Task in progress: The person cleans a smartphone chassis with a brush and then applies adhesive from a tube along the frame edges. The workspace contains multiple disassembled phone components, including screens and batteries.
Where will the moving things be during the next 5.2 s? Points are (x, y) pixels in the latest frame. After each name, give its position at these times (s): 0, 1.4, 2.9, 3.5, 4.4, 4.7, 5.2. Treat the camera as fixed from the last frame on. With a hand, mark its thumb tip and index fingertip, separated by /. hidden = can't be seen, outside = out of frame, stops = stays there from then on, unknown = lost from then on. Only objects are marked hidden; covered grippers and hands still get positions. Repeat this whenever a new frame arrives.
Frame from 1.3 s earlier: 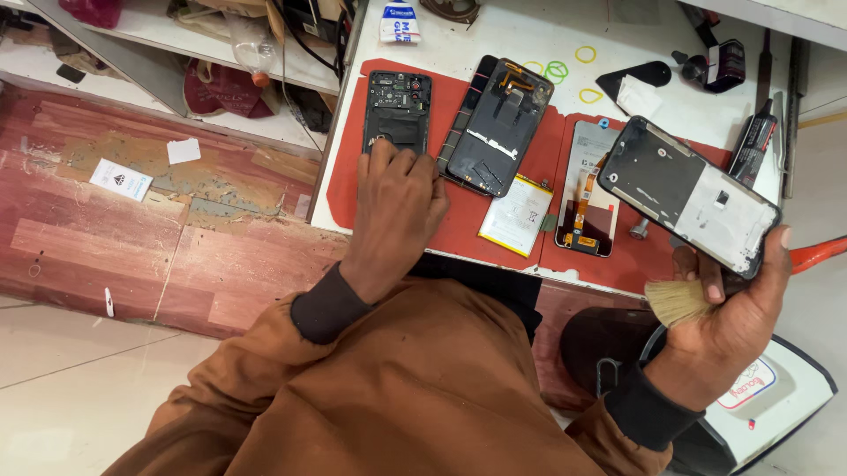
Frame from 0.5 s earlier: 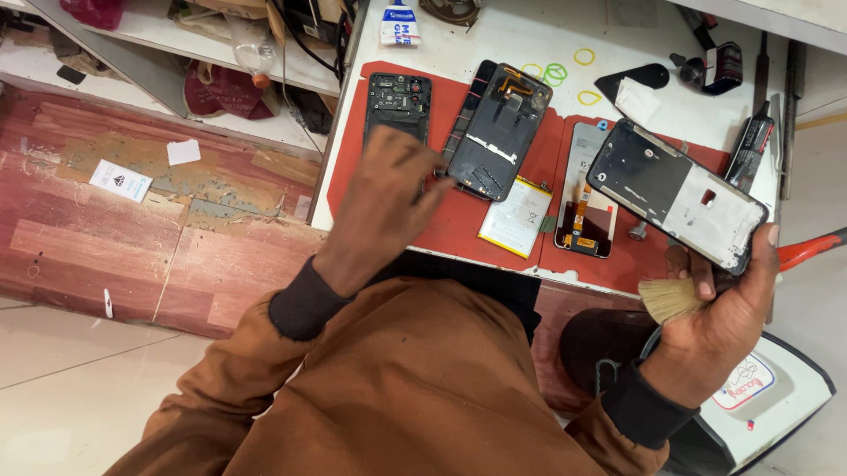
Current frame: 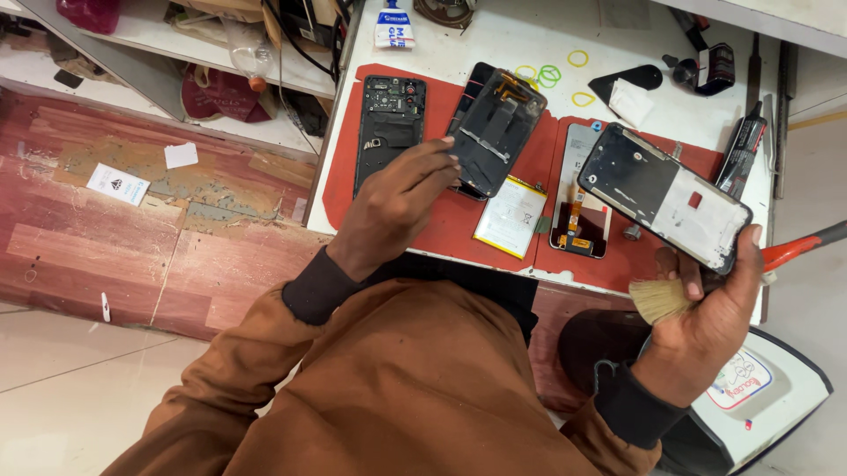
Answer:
black and silver phone chassis: (664, 197) (632, 187) (575, 270) (470, 255) (503, 311) (503, 315) (498, 319)
brush with orange and black handle: (754, 263) (729, 243) (682, 335) (797, 232) (687, 220) (746, 206) (798, 232)
black phone screen with white strip and orange cable: (494, 131) (385, 140) (414, 145) stops
left hand: (430, 187)/(450, 171) (365, 217)/(364, 204) (537, 233)/(598, 169) (438, 162)/(513, 167) (563, 244)/(569, 263) (568, 246)/(574, 266) (574, 251)/(573, 264)
right hand: (765, 234)/(738, 228) (729, 213)/(703, 207) (623, 286)/(602, 290) (719, 214)/(716, 215) (621, 234)/(628, 221) (669, 194)/(672, 187) (718, 206)/(717, 218)

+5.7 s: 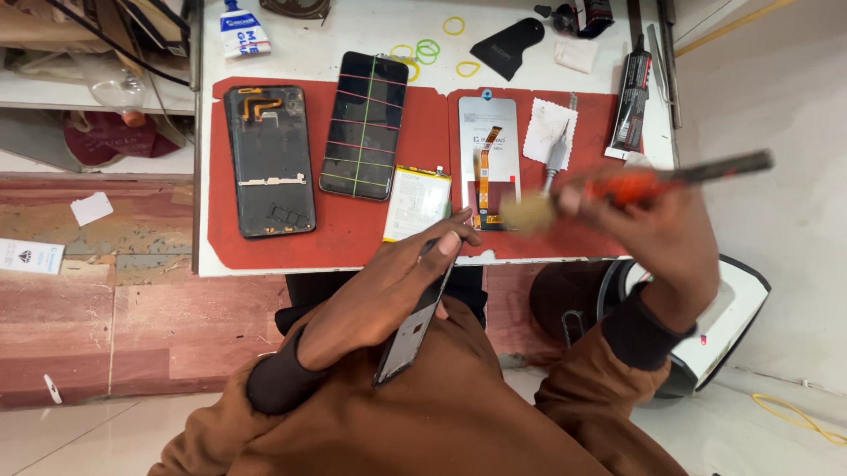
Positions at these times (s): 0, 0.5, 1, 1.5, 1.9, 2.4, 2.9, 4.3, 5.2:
black and silver phone chassis: (410, 320) (386, 317) (402, 298) (371, 251) (373, 194) (373, 177) stops
brush with orange and black handle: (635, 186) (556, 61) (642, 91) (709, 109) (609, 145) (595, 153) stops
left hand: (446, 231)/(475, 240) (417, 227)/(457, 245) (439, 221)/(463, 227) (380, 158)/(413, 163) (396, 108)/(372, 75) (400, 108)/(367, 69) (465, 236)/(461, 202) (474, 278)/(475, 262) (472, 272)/(476, 257)
right hand: (568, 202)/(568, 188) (514, 53)/(532, 46) (564, 104)/(577, 98) (653, 86)/(661, 99) (605, 143)/(631, 150) (488, 161)/(494, 142) (529, 323)/(528, 290) (488, 293)/(484, 278) (543, 236)/(547, 226)

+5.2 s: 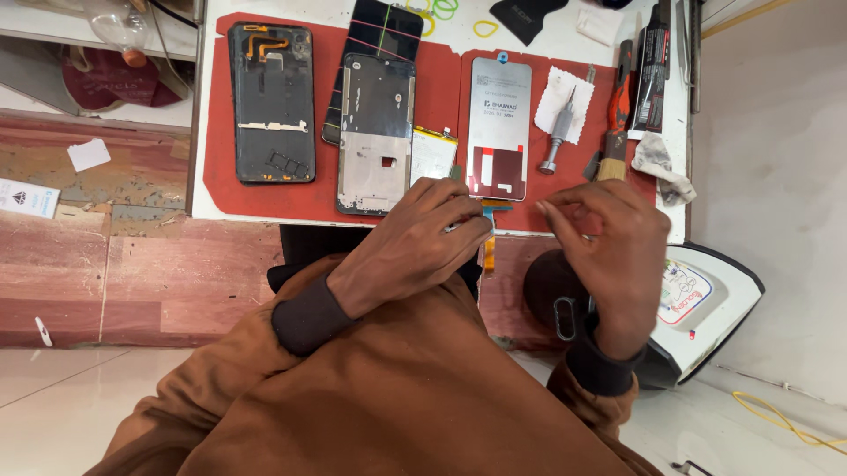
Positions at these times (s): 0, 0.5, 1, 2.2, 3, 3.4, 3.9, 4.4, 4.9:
small blue protective film: (491, 214) (491, 214) (494, 219) (496, 211) (660, 253) (777, 284) hidden hidden hidden
left hand: (477, 243)/(483, 228) (485, 246)/(481, 229) (488, 239)/(485, 220) (490, 239)/(493, 219) (504, 159)/(489, 145) (624, 185)/(630, 157) (466, 214)/(500, 193) (462, 245)/(482, 233) (470, 163)/(502, 142)
right hand: (554, 213)/(559, 203) (564, 190)/(565, 172) (520, 257)/(515, 233) (492, 247)/(494, 225) (479, 245)/(485, 227) (476, 247)/(484, 227) (494, 246)/(491, 238) (503, 213)/(510, 189) (496, 200)/(503, 188)

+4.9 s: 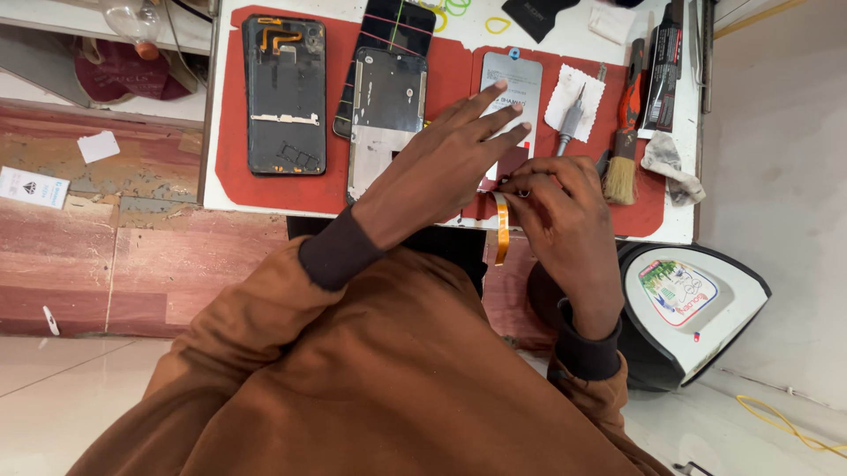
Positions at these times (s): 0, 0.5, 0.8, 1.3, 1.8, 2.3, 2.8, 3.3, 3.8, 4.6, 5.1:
left hand: (481, 158)/(514, 139) (485, 157)/(508, 140) (483, 161)/(506, 142) (476, 160)/(511, 139) (474, 161)/(510, 141) (467, 139)/(518, 78) (488, 217)/(505, 195) (487, 211)/(490, 200) (474, 212)/(496, 196) (478, 216)/(496, 191) (488, 223)/(507, 182)
right hand: (507, 196)/(514, 184) (513, 190)/(516, 176) (513, 193)/(516, 176) (509, 191)/(516, 176) (503, 190)/(517, 170) (499, 189)/(518, 160) (496, 190)/(520, 160) (521, 179)/(522, 157) (506, 187)/(526, 166) (509, 187)/(531, 165) (500, 176)/(536, 151)

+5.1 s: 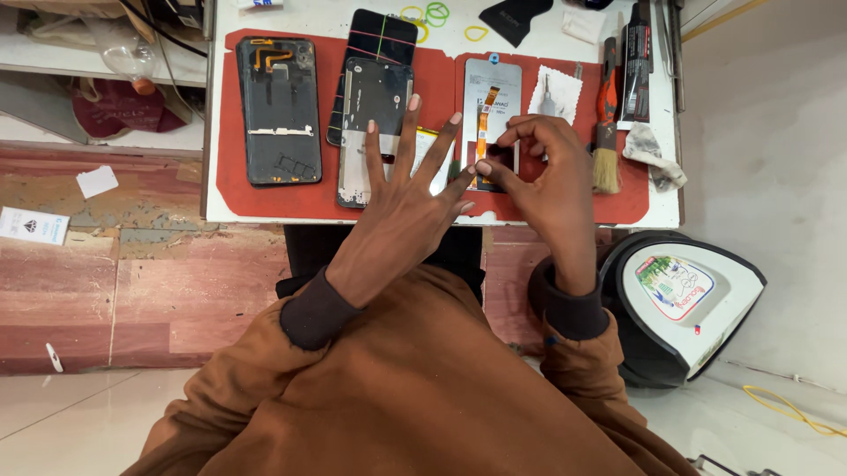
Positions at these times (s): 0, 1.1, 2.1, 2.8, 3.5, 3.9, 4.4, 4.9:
left hand: (472, 213)/(486, 173) (474, 236)/(475, 192) (455, 229)/(474, 197) (471, 248)/(476, 189) (470, 246)/(474, 191) (470, 238)/(469, 179) (464, 235)/(457, 182) (468, 233)/(458, 157)
right hand: (479, 168)/(509, 142) (478, 145)/(518, 117) (489, 193)/(480, 150) (520, 186)/(500, 145) (498, 206)/(502, 162) (555, 178)/(568, 168) (483, 180)/(553, 120) (466, 185)/(529, 120)

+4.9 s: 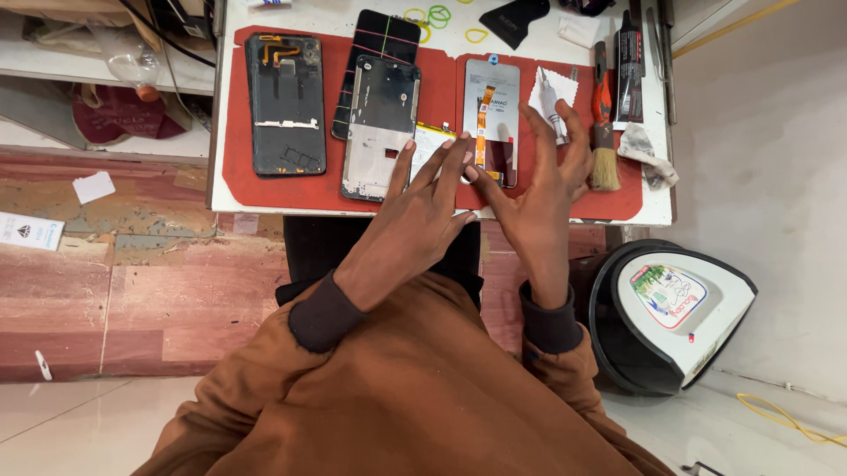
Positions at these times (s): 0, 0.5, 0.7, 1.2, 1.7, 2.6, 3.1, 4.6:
black and silver phone chassis: (380, 128) (380, 128) (380, 128) (380, 128) (380, 128) (380, 128) (380, 128) (401, 150)
left hand: (468, 217)/(460, 142) (467, 220)/(470, 165) (469, 223)/(470, 171) (469, 223)/(472, 166) (468, 224)/(468, 169) (465, 225)/(468, 171) (470, 222)/(469, 173) (412, 238)/(346, 130)
right hand: (466, 172)/(525, 111) (501, 194)/(509, 166) (487, 217)/(496, 180) (470, 211)/(484, 176) (513, 191)/(476, 142) (479, 121)/(479, 75) (481, 128)/(471, 88) (431, 188)/(437, 149)

